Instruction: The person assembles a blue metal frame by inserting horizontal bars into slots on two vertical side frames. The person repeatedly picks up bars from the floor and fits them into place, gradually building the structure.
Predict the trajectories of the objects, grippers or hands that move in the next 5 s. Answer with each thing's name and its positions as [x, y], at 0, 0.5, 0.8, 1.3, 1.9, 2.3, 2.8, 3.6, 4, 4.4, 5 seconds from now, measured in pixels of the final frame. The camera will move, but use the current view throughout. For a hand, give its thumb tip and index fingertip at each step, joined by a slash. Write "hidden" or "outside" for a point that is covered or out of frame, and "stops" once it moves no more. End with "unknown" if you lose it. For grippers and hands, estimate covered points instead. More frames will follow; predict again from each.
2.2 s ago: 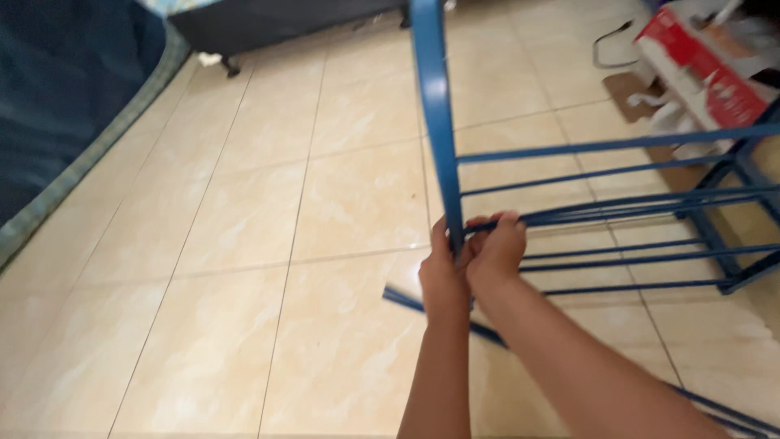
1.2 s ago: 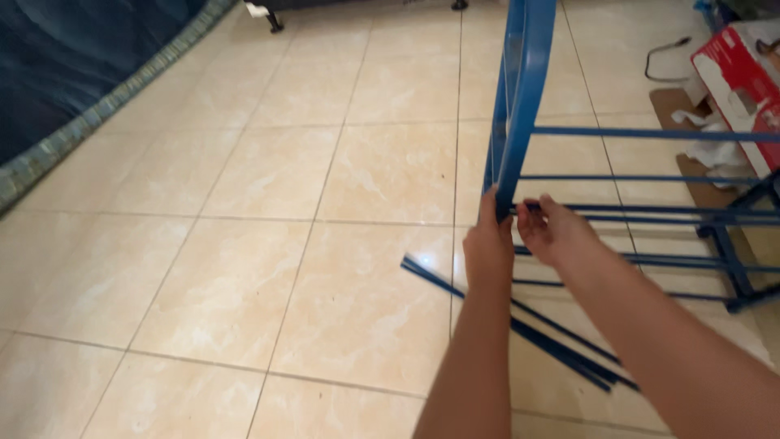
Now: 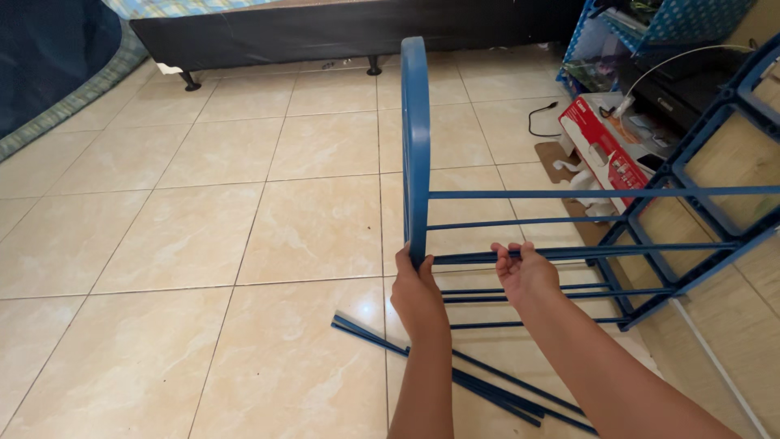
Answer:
blue metal bar: [542, 394] [542, 394] [542, 394] [542, 394] [571, 384] [581, 351] [610, 339] [586, 347] [576, 321] [566, 295] [579, 286]
left hand: [427, 257]/[411, 247] [428, 274]/[403, 252] [444, 324]/[420, 307] [497, 410]/[487, 372] [506, 364]/[488, 360] [587, 350]/[580, 333] [621, 345]/[619, 329] [593, 346]/[584, 345] unknown
right hand: [530, 242]/[514, 247] [559, 246]/[548, 250] [581, 265]/[567, 267] [530, 382]/[525, 368] [551, 388]/[536, 372] [573, 368]/[567, 352] [588, 352]/[580, 331] [573, 355]/[570, 346] [545, 343]/[546, 327] [651, 283]/[632, 280] [677, 228]/[672, 234]

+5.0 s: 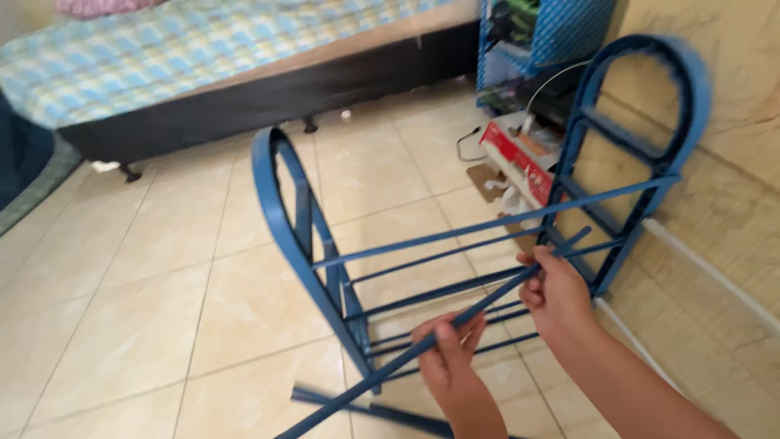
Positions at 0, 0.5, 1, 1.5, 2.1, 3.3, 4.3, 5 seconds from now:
blue metal bar: [451, 326] [438, 279] [430, 255] [434, 262] [442, 269] [434, 274] [436, 271] [462, 266]
left hand: [438, 328]/[453, 318] [454, 262]/[455, 262] [453, 237]/[451, 239] [457, 242]/[458, 247] [458, 246]/[463, 256] [458, 246]/[463, 250] [453, 248]/[458, 252] [408, 274]/[421, 272]
right hand: [542, 248]/[540, 253] [537, 218]/[534, 224] [552, 207]/[550, 208] [553, 207]/[552, 207] [555, 210]/[556, 208] [566, 207]/[561, 206] [555, 212]/[550, 207] [561, 209]/[557, 202]

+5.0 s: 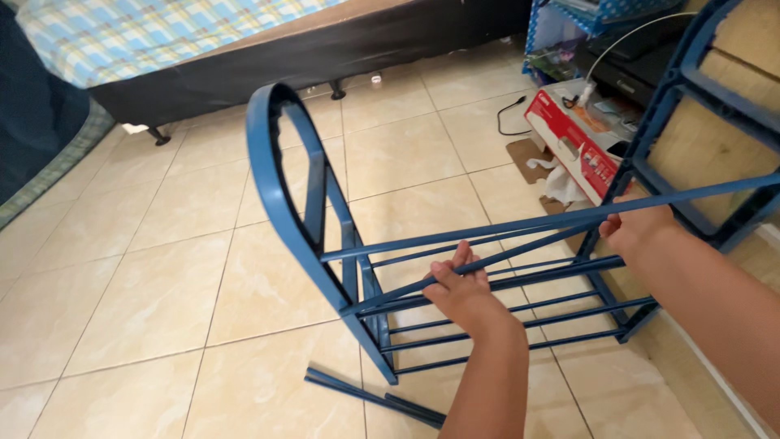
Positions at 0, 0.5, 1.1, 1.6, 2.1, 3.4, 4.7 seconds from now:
blue rack frame with arched sides: [512, 250] [512, 250] [512, 250] [512, 250] [512, 250] [458, 279] [501, 256]
blue metal bar: [494, 260] [486, 271] [484, 273] [487, 267] [486, 263] [464, 264] [493, 257]
left hand: [432, 270]/[447, 267] [431, 278]/[448, 276] [434, 279]/[453, 279] [435, 272]/[445, 277] [455, 289]/[463, 268] [369, 265]/[351, 245] [371, 266]/[370, 254]
right hand: [617, 198]/[613, 190] [630, 198]/[620, 194] [610, 191]/[603, 188] [633, 185]/[632, 178] [369, 305]/[363, 284] [405, 294]/[390, 283] [423, 295]/[370, 283]

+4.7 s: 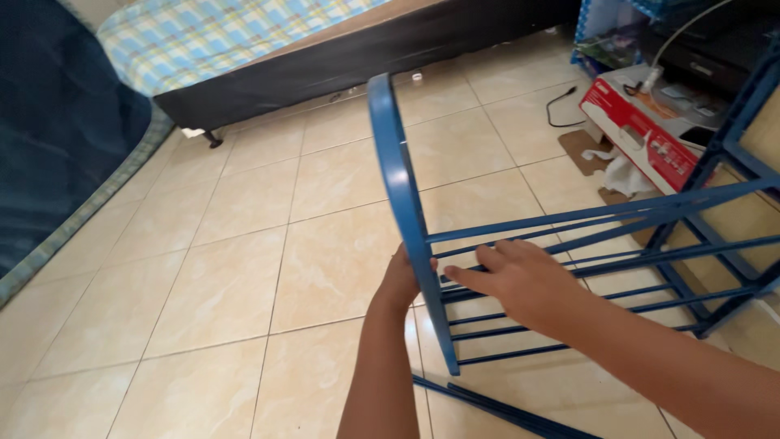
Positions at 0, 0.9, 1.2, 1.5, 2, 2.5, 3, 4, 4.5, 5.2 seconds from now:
blue rack frame with arched sides: [579, 244] [581, 246] [581, 247] [580, 249] [578, 258] [557, 263] [574, 255] [577, 254] [573, 257] [555, 267]
blue metal bar: [579, 243] [587, 223] [588, 223] [584, 226] [557, 232] [556, 228] [556, 227] [598, 213] [568, 223] [573, 227]
left hand: [432, 256]/[429, 244] [435, 262]/[415, 235] [438, 262]/[416, 236] [434, 264]/[414, 236] [425, 259]/[425, 240] [435, 263]/[414, 236] [429, 253]/[427, 234] [438, 263]/[419, 239] [429, 263]/[428, 251] [437, 264]/[416, 237]
right hand: [499, 282]/[445, 269] [470, 261]/[454, 258] [469, 257]/[453, 248] [469, 259]/[446, 245] [456, 256]/[441, 251] [451, 256]/[448, 251] [468, 251]/[457, 252] [471, 259]/[470, 261] [460, 255]/[450, 257] [458, 258]/[462, 254]

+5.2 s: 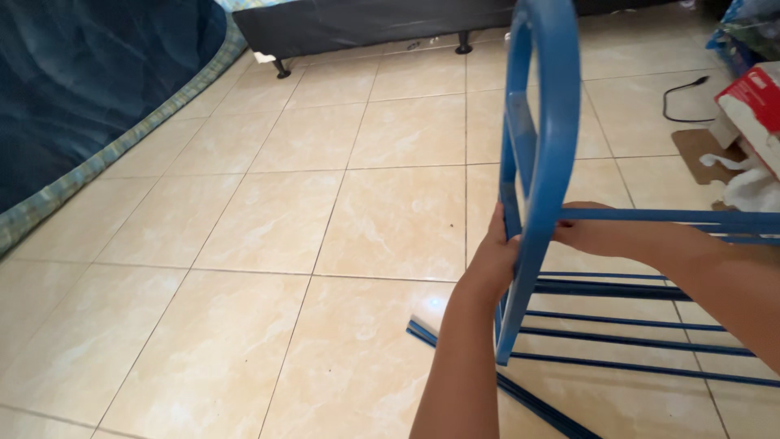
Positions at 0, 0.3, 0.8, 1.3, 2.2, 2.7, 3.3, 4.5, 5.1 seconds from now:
blue rack frame with arched sides: [658, 268] [637, 263] [631, 257] [677, 261] [705, 267] [709, 264] [714, 253] outside outside
blue metal bar: [701, 227] [689, 229] [668, 225] [684, 233] [687, 234] [688, 234] [698, 220] stops
blue metal bar: [707, 217] [707, 217] [707, 217] [707, 217] [707, 217] [707, 217] [707, 217] [734, 202] [775, 201]
left hand: [523, 234]/[500, 201] [527, 234]/[503, 199] [522, 231]/[501, 199] [522, 231]/[502, 199] [504, 219]/[516, 208] [517, 222]/[514, 209] [496, 224]/[509, 217] outside outside
right hand: [542, 234]/[543, 231] [547, 236]/[543, 240] [543, 223]/[536, 221] [548, 234]/[541, 236] [529, 226]/[531, 243] [560, 231]/[563, 232] [748, 235]/[738, 210] outside outside

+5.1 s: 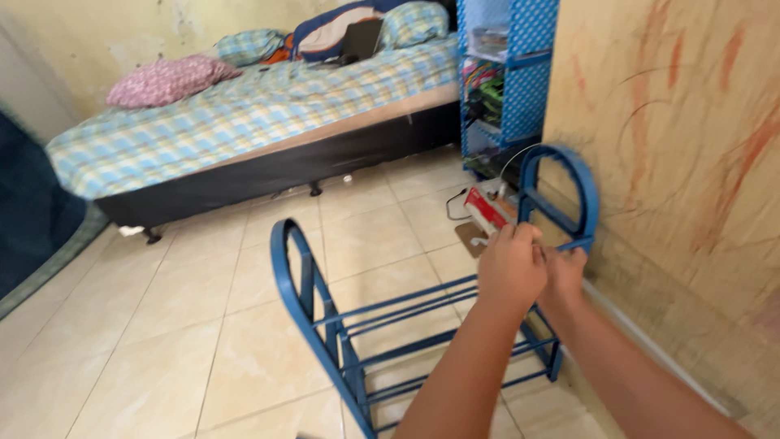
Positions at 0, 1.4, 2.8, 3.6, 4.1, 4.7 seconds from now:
blue rack frame with arched sides: [445, 323] [445, 308] [446, 303] stops
left hand: [537, 252]/[534, 235] [596, 204]/[584, 200] stops
right hand: [545, 244]/[566, 236] [550, 237]/[577, 231] [558, 237]/[572, 236] [564, 236]/[566, 236] [571, 236]/[565, 236] [586, 237]/[569, 238]

